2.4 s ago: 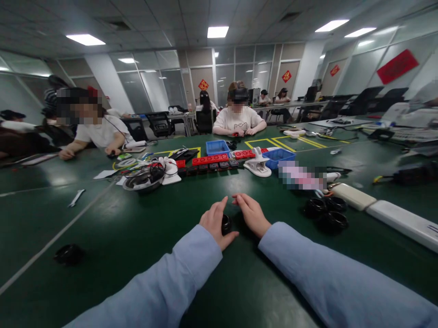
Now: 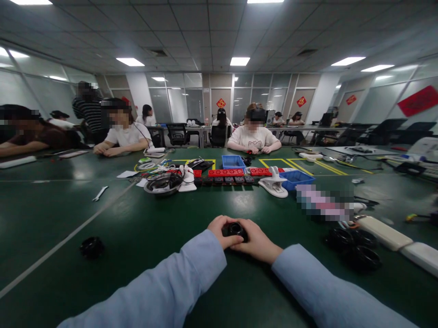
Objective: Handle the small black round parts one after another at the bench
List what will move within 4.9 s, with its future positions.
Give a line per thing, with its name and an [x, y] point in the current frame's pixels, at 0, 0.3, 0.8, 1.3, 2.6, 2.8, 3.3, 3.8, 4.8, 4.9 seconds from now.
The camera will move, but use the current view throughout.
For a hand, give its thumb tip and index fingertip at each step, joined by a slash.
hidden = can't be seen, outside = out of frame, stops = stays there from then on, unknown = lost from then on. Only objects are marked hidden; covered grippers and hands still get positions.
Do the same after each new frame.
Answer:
right hand: [233, 246]/[232, 226] [240, 248]/[232, 231] [234, 246]/[241, 236] [241, 247]/[232, 235] [239, 248]/[235, 238] [236, 246]/[239, 234] [238, 248]/[231, 233] [235, 245]/[235, 234] stops

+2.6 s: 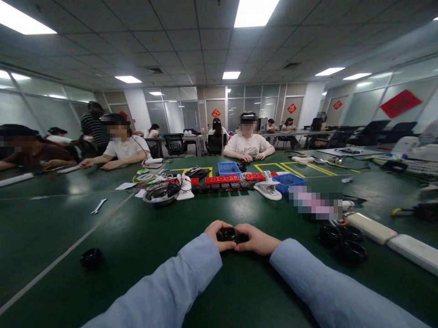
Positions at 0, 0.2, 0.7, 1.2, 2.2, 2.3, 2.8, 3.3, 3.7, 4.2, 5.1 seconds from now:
right hand: [236, 251]/[232, 241] [233, 250]/[236, 238] [235, 250]/[228, 237] [232, 248]/[232, 237] [234, 251]/[229, 239] [234, 251]/[231, 239] [229, 248]/[230, 232] [236, 252]/[229, 241] [230, 243]/[236, 236] [234, 251]/[228, 240] unknown

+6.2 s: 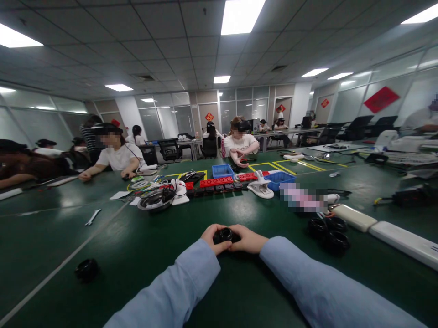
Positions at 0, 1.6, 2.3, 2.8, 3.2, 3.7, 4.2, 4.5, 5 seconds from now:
right hand: [229, 250]/[221, 239] [224, 254]/[226, 240] [229, 251]/[224, 241] [225, 250]/[229, 238] [226, 248]/[224, 238] [226, 249]/[228, 239] [228, 252]/[224, 239] [231, 253]/[227, 243] [223, 244]/[227, 233]

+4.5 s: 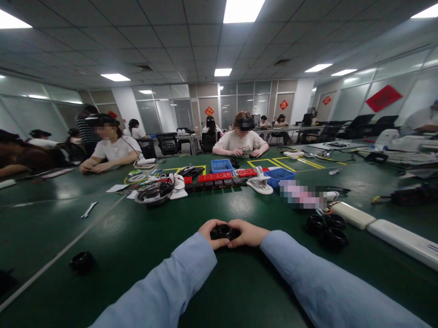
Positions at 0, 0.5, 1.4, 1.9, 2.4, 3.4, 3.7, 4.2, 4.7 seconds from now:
right hand: [229, 248]/[225, 237] [221, 238]/[225, 228] [223, 239]/[228, 231] [223, 241]/[220, 225] [223, 239]/[228, 231] [226, 247]/[226, 234] [222, 237]/[225, 227] [230, 249]/[223, 237] [223, 238]/[229, 231]

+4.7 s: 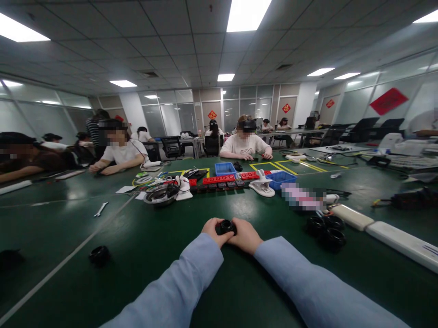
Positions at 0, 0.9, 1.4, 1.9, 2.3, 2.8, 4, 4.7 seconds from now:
right hand: [227, 237]/[232, 230] [229, 240]/[232, 231] [227, 243]/[229, 234] [229, 245]/[228, 235] [226, 237]/[231, 232] [231, 248]/[228, 238] stops

